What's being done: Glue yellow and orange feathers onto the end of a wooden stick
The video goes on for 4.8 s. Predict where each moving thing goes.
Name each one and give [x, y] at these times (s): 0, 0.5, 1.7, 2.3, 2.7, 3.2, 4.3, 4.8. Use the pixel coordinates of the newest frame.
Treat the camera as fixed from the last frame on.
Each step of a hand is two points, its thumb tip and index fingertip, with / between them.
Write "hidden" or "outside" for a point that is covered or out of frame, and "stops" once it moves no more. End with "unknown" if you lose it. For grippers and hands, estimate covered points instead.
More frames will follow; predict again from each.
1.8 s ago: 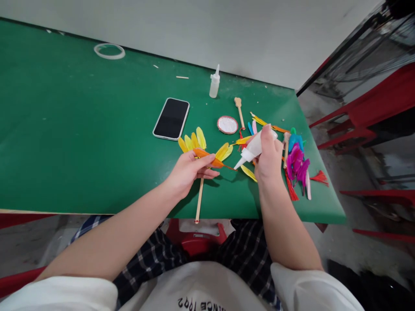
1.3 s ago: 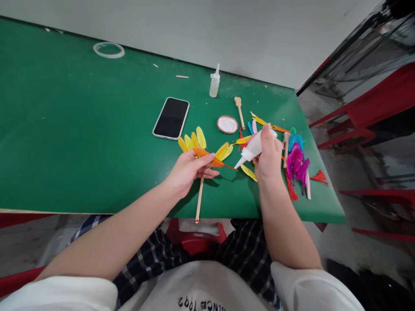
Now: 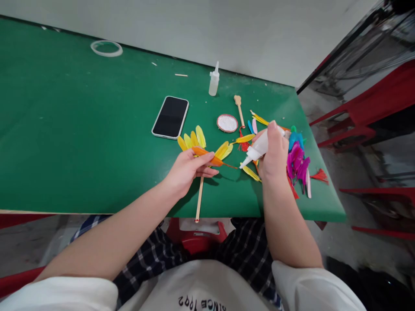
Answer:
white glue bottle: [260, 146] [256, 146] [255, 145] [269, 134] [265, 151] hidden [250, 147] [250, 147]
orange feather: [209, 157] [210, 158] [208, 156] [190, 139] [192, 141] [185, 135] [196, 160] [281, 143]
left hand: [215, 154]/[214, 157] [216, 154]/[214, 158] [214, 152]/[212, 157] [196, 134]/[191, 138] [200, 137]/[194, 142] [193, 133]/[189, 137] [210, 155]/[203, 158] [219, 169]/[200, 172]
right hand: [273, 123]/[254, 141] [270, 123]/[251, 141] [273, 121]/[252, 139] [287, 119]/[270, 130] [263, 140]/[265, 142] unknown

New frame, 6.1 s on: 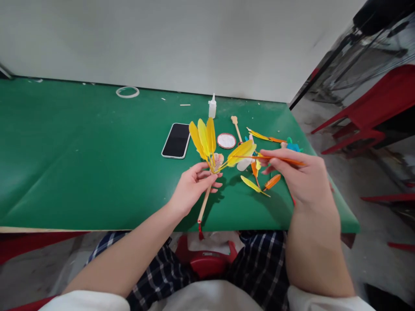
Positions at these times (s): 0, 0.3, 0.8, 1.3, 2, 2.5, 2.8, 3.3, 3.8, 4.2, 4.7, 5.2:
orange feather: [285, 160] [263, 158] [256, 156] [253, 157] [253, 156] [244, 157] [239, 155] [239, 158] [238, 155] stops
right hand: [275, 158]/[268, 151] [253, 159]/[249, 158] [245, 156]/[245, 160] [242, 157]/[243, 162] [241, 157]/[243, 162] [236, 159]/[239, 156] [248, 153]/[256, 139] [247, 153]/[248, 152] [225, 163]/[224, 162] [223, 165]/[222, 165] stops

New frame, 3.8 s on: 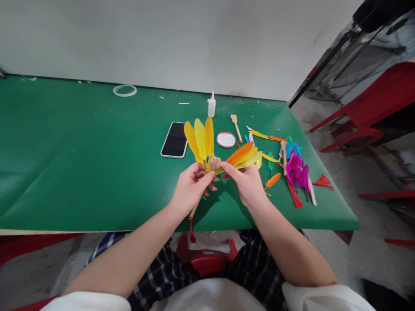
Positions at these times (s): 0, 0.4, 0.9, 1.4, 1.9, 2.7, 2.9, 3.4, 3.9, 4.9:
orange feather: [239, 154] [238, 154] [238, 154] [237, 154] [236, 151] [237, 154] [233, 152] [235, 153] [236, 150] [252, 177]
wooden stick with yellow feathers: [211, 170] [211, 170] [211, 170] [211, 170] [211, 169] [211, 170] [209, 168] [210, 170] [211, 170] [216, 182]
left hand: [216, 172]/[215, 167] [217, 172]/[215, 171] [216, 173]/[216, 173] [216, 172]/[218, 168] [216, 171]/[216, 165] [217, 171]/[217, 167] [215, 170]/[215, 166] [215, 171]/[216, 167] [217, 174]/[217, 165] [221, 186]/[222, 182]
right hand: [226, 162]/[225, 161] [223, 164]/[223, 165] [223, 164]/[221, 164] [222, 164]/[221, 164] [226, 161]/[224, 160] [225, 161]/[225, 160] [223, 163]/[222, 161] [220, 165]/[218, 166] [222, 164]/[222, 164] [252, 151]/[225, 159]

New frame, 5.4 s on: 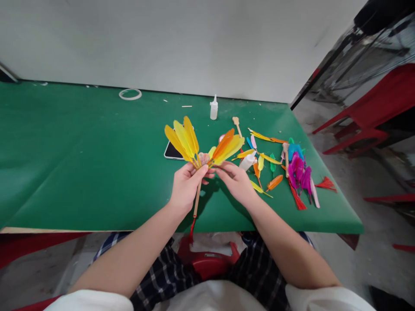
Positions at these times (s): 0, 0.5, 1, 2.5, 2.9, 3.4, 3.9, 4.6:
orange feather: [224, 143] [228, 150] [227, 150] [227, 148] [231, 149] [231, 149] [227, 150] [230, 152]
wooden stick with yellow feathers: [203, 167] [214, 174] stops
left hand: [209, 165]/[208, 162] [222, 173]/[222, 169] [221, 173]/[222, 170] [222, 173]/[223, 176] [224, 176]/[226, 182] [224, 176]/[225, 183] [222, 174]/[224, 184] [222, 175]/[223, 187]
right hand: [217, 170]/[211, 169] [223, 165]/[221, 165] [222, 165]/[221, 167] [222, 165]/[222, 165] [224, 164]/[225, 163] [225, 164]/[224, 165] [222, 166]/[220, 167] [215, 172]/[216, 180]

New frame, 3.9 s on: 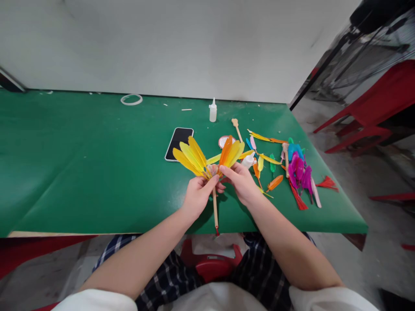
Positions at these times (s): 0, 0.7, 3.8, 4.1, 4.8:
orange feather: [226, 151] [229, 153] [230, 150] [234, 146] [199, 166]
wooden stick with yellow feathers: [213, 176] [214, 176] [215, 176] [218, 173] [210, 186]
right hand: [221, 167]/[219, 168] [214, 174]/[216, 182] [216, 172]/[212, 168] [220, 169]/[215, 166] [209, 185]/[207, 188]

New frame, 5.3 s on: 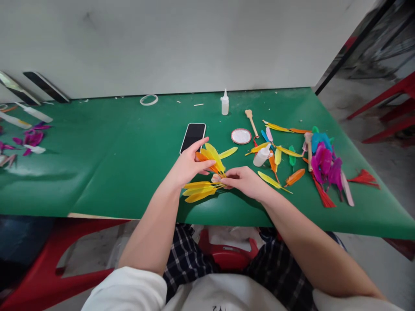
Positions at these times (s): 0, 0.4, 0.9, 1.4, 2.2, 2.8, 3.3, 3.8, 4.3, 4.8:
orange feather: [206, 162] [206, 162] [206, 162] [207, 160] [206, 159] [221, 139] [235, 129] [246, 131] [238, 119] [208, 99]
wooden stick with yellow feathers: [220, 181] [220, 181] [220, 181] [220, 180] [220, 179] [227, 168] [235, 163] [236, 162] [214, 151] [211, 143]
left hand: [216, 162]/[210, 138] [216, 163]/[210, 138] [215, 163]/[210, 140] [215, 164]/[211, 139] [216, 163]/[208, 138] [173, 133]/[172, 125] [190, 146]/[192, 139] [244, 168]/[243, 167] [219, 158]/[219, 164] [211, 154]/[203, 141]
right hand: [220, 180]/[221, 185] [220, 179]/[221, 184] [220, 179]/[221, 183] [219, 176]/[219, 182] [219, 176]/[220, 181] [230, 170]/[227, 166] [235, 162]/[232, 161] [238, 158]/[236, 158] [254, 148]/[249, 152] [236, 158]/[233, 160]

